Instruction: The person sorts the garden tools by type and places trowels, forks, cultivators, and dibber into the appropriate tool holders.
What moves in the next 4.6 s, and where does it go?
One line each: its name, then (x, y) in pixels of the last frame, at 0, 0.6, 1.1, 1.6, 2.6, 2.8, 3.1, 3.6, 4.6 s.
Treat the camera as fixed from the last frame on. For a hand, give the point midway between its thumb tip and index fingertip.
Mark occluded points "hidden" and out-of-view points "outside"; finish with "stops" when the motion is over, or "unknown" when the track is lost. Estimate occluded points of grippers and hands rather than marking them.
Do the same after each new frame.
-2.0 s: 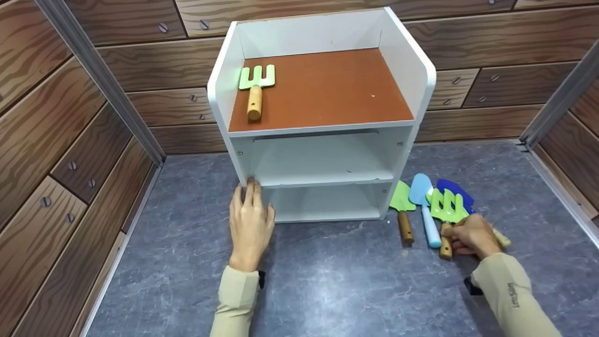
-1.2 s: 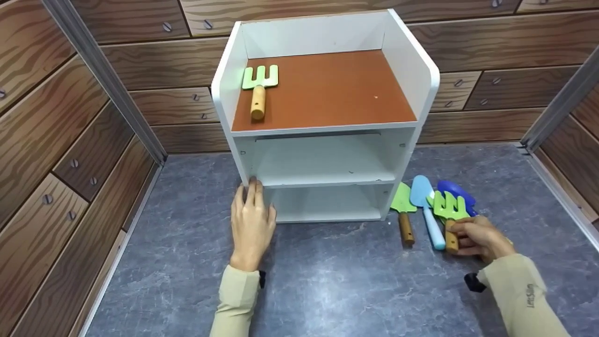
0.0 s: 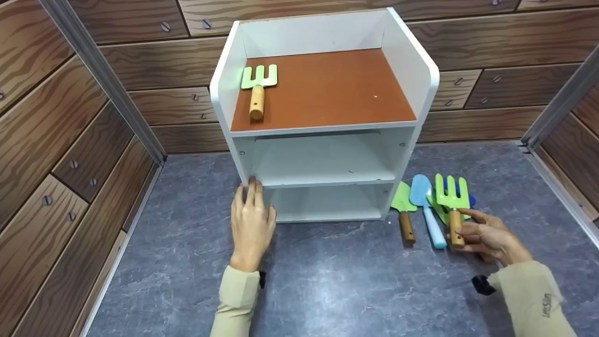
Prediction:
green garden fork with wooden handle: (454, 210) (454, 207) (453, 202) (451, 200) (449, 192) (445, 192) (443, 191) (436, 190) (433, 189)
right hand: (459, 223) (456, 220) (454, 215) (455, 215) (455, 210) (452, 209) (448, 207) (444, 206) (440, 206)

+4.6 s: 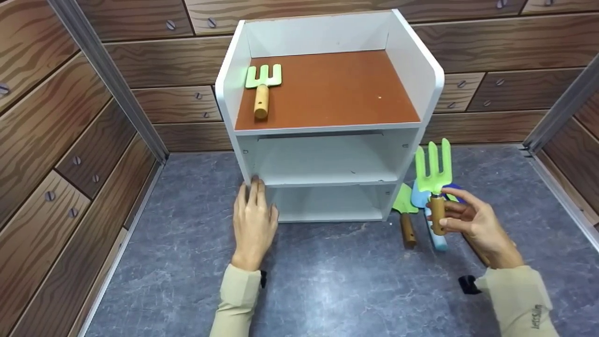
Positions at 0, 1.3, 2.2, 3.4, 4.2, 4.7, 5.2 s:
green garden fork with wooden handle: (435, 191) (431, 191) (418, 187) (396, 181) (378, 174) (371, 167) (360, 149)
right hand: (442, 208) (439, 209) (426, 205) (406, 199) (392, 193) (385, 186) (374, 171)

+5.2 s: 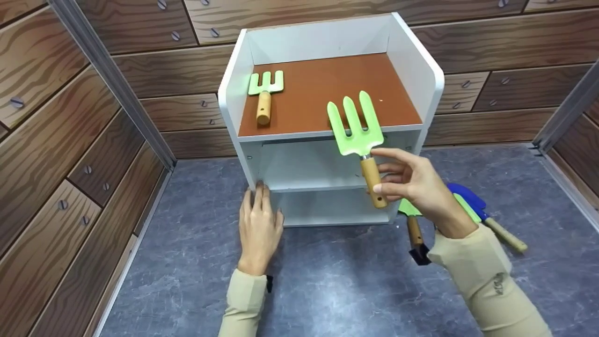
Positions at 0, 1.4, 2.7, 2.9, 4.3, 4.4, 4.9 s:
green garden fork with wooden handle: (363, 153) (338, 108) (314, 89) (311, 89) (307, 92) stops
right hand: (378, 174) (351, 124) (322, 101) (320, 101) (343, 103) (345, 105) (353, 120)

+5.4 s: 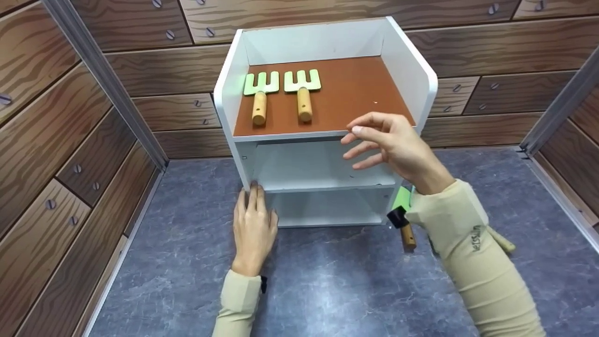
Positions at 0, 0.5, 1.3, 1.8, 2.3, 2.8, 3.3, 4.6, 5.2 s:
right hand: (356, 135) (366, 144) (390, 165) (397, 173) (409, 180) (419, 184) (431, 188) (457, 201) (470, 209)

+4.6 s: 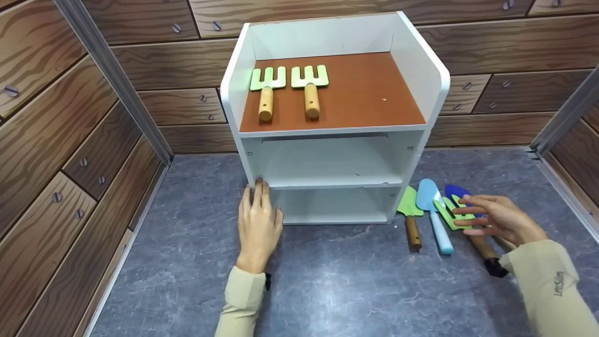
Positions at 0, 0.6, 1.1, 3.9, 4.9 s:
right hand: (464, 202) (478, 209) (482, 216) (472, 244) (468, 242)

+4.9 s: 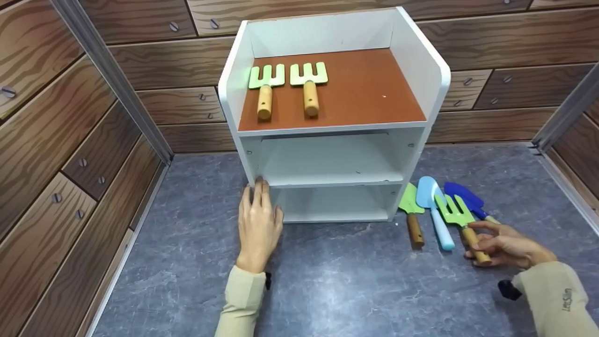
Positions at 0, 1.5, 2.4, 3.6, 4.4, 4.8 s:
green garden fork with wooden handle: (465, 226) (466, 213) (466, 204) (457, 200) (454, 196) (451, 194)
right hand: (470, 239) (477, 228) (475, 220) (464, 216) (461, 212) (459, 212)

